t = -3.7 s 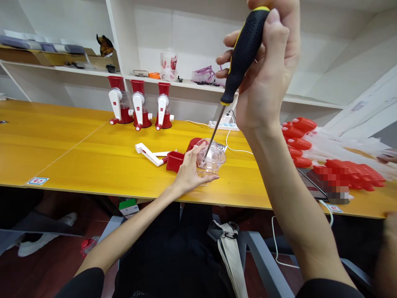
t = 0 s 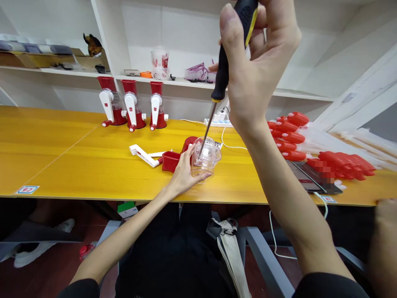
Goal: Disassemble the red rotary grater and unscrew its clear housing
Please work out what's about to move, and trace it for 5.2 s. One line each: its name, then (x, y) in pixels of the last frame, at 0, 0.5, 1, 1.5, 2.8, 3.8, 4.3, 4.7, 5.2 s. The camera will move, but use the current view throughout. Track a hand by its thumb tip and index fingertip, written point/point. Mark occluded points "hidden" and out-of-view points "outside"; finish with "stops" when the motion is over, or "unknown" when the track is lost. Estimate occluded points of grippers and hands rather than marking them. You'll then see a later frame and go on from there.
right hand: (232, 19)/(215, 7) (235, 14)/(230, 0) (237, 10)/(230, 10) (234, 15)/(243, 6) (235, 19)/(244, 1) (265, 10)/outside (256, 16)/outside (238, 22)/outside (234, 21)/outside

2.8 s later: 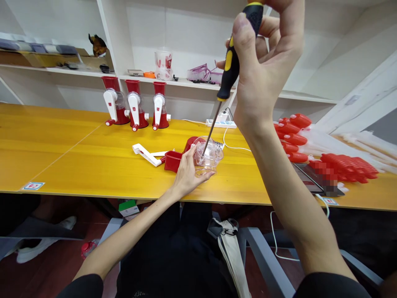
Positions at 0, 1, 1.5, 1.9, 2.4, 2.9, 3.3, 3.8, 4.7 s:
right hand: (244, 22)/(252, 5) (272, 15)/(255, 2) (264, 20)/outside (246, 26)/outside (242, 25)/(251, 4) (242, 28)/(254, 3) (247, 27)/(265, 10) (252, 34)/(260, 4) (254, 28)/outside

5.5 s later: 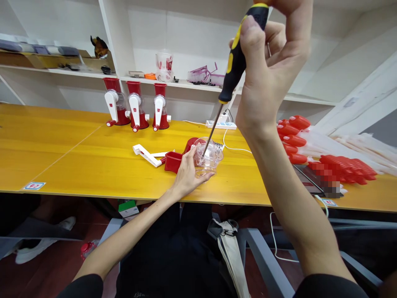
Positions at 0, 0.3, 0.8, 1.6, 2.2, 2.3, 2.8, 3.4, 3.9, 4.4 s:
right hand: (250, 29)/(260, 7) (264, 24)/(261, 7) (264, 29)/(260, 8) (263, 26)/(261, 9) (253, 33)/(259, 8) (241, 37)/(256, 9) (248, 37)/(262, 9) (245, 35)/(260, 6) (246, 39)/(257, 10) (247, 40)/(260, 3)

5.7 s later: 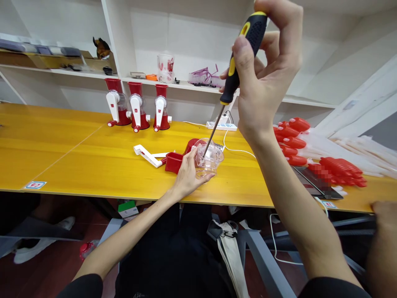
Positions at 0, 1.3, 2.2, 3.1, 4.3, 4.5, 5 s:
right hand: (240, 47)/(257, 13) (253, 46)/(263, 11) (254, 49)/(264, 26) (267, 44)/(264, 17) (253, 43)/(277, 15) (252, 43)/(275, 18) (256, 43)/(275, 27)

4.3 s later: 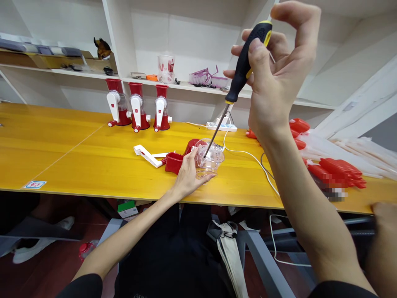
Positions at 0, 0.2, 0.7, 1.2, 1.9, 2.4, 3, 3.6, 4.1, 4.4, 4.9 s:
black and yellow screwdriver: (236, 88) (236, 88) (238, 89) (296, 89) (259, 93) (236, 82) (231, 85) (242, 84) (243, 85) (242, 84) (242, 82)
left hand: (216, 177)/(198, 147) (216, 177)/(198, 146) (216, 177)/(198, 146) (216, 176)/(199, 144) (217, 168)/(211, 139) (217, 167)/(212, 146) (212, 166)/(198, 142) (210, 173)/(196, 148) stops
right hand: (253, 45)/(277, 17) (253, 44)/(275, 20) (256, 44)/(275, 29) (360, 56)/(395, 25) (293, 54)/(311, 44) (249, 46)/(264, 26) (242, 44)/(251, 16) (252, 48)/(265, 21) (265, 41)/(273, 17) (259, 36)/(263, 23) (271, 22)/(267, 23)

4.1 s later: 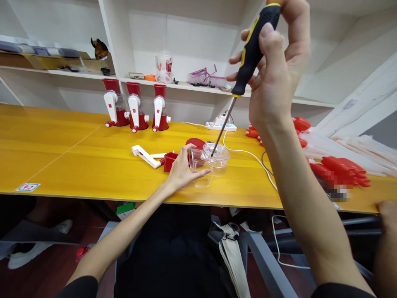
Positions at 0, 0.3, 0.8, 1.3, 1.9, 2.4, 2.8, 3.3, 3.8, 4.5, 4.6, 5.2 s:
black and yellow screwdriver: (243, 79) (242, 78) (242, 76) (249, 76) (248, 78) (253, 78) (252, 78) (251, 79) (251, 76) (254, 77) (251, 77) (255, 77)
right hand: (266, 29)/(274, 3) (259, 24)/(264, 10) (272, 9)/(268, 10) (291, 0)/(280, 10) outside/(278, 12) outside/(286, 9) outside/(284, 1) outside/(277, 5) outside/(274, 7) outside/(283, 7) (289, 2)/(282, 9) (289, 10)/(282, 5)

